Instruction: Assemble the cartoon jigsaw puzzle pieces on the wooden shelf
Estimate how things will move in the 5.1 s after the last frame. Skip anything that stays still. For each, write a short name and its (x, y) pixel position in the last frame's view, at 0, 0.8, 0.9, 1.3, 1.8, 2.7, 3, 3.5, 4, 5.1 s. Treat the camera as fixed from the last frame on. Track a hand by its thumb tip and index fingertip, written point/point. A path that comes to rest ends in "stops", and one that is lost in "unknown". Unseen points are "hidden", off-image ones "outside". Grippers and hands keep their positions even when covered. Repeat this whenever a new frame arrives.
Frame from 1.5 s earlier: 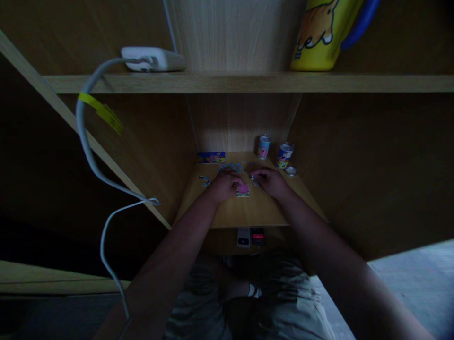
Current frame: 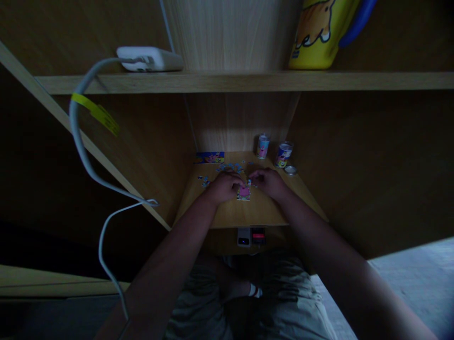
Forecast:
left hand: (236, 186)/(246, 191) (235, 186)/(245, 191) (235, 186)/(244, 191) (236, 186)/(244, 191) (236, 185)/(243, 190) (236, 186)/(243, 191) (228, 175)/(237, 176) (194, 196)/(204, 185) (220, 201)/(222, 187) (222, 206)/(222, 190)
right hand: (252, 180)/(249, 181) (252, 181)/(249, 180) (253, 182)/(249, 181) (250, 184)/(247, 184) (254, 183)/(248, 187) (256, 183)/(249, 186) (258, 178)/(252, 180) (271, 170)/(265, 170) (270, 170)/(265, 171) (230, 181)/(228, 182)

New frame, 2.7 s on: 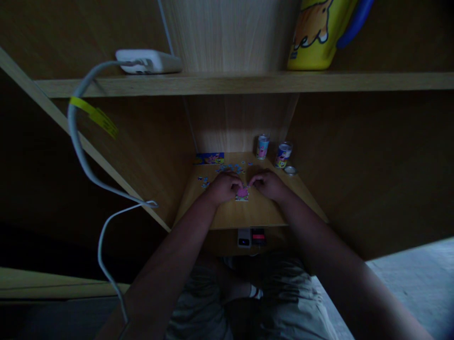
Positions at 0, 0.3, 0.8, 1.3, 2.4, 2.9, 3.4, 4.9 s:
small multicolored puzzle piece: hidden hidden hidden hidden hidden hidden (227, 177) (251, 183)
left hand: (235, 187)/(243, 192) (227, 176)/(237, 176) (194, 198)/(204, 186) (220, 202)/(221, 188) (222, 207)/(222, 191) (220, 206)/(219, 193) (218, 206)/(218, 194) (250, 198)/(255, 189)
right hand: (255, 183)/(249, 187) (258, 178)/(252, 180) (271, 170)/(265, 171) (269, 171)/(265, 171) (230, 181)/(227, 183) (231, 185)/(230, 185) (230, 184)/(231, 182) (254, 185)/(252, 185)

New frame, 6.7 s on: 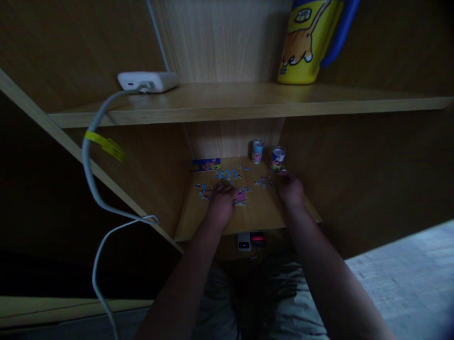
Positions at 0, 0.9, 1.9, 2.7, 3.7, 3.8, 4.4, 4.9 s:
small blue and white puzzle piece: (258, 183) (258, 183) (254, 191) (250, 191) stops
left hand: (229, 200)/(239, 197) (234, 200)/(244, 200) (244, 202)/(249, 192) (244, 201)/(248, 193) (246, 204)/(251, 193) stops
right hand: (279, 179)/(276, 176) (276, 184)/(274, 185) (255, 194)/(257, 192) (252, 194)/(253, 193) stops

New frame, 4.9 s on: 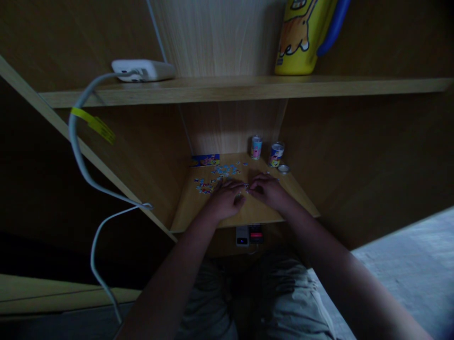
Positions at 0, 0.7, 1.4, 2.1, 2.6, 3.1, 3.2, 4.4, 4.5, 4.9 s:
right hand: (249, 191)/(251, 191) (259, 182)/(255, 182) (250, 191)/(252, 191) (247, 193)/(250, 194) (248, 194)/(247, 194) (247, 192)/(246, 192) (247, 191)/(246, 191) (249, 186)/(247, 187) (247, 185)/(247, 186) (244, 185)/(245, 184)

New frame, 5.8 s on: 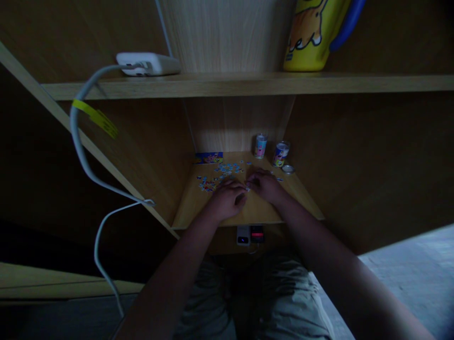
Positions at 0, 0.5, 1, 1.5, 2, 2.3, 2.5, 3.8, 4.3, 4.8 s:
right hand: (248, 184)/(248, 183) (249, 181)/(248, 182) (247, 184)/(247, 184) (248, 184)/(247, 185) (253, 188)/(255, 187) (252, 188)/(253, 187) (252, 187)/(252, 186) (280, 174)/(274, 170) (270, 175)/(270, 175) (268, 173)/(265, 173)

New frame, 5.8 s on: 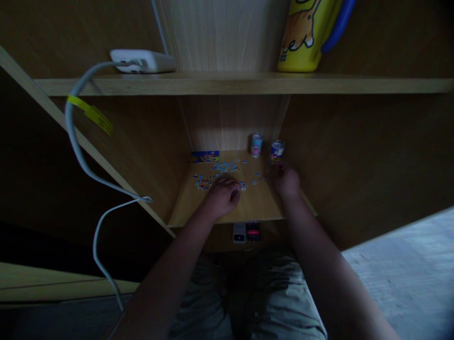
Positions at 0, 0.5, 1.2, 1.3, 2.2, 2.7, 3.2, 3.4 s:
left hand: (238, 193)/(242, 191) (238, 193)/(242, 192) (242, 197)/(238, 205) (246, 209)/(239, 219) (237, 202)/(240, 191) (240, 205)/(244, 195) (239, 204)/(243, 197) (238, 204)/(241, 198)
right hand: (275, 169)/(271, 166) (265, 177)/(264, 176) (267, 175)/(268, 176) (267, 174)/(268, 175) (256, 177)/(253, 177) (225, 173)/(229, 169) (225, 172)/(228, 168) (222, 166)/(218, 164)

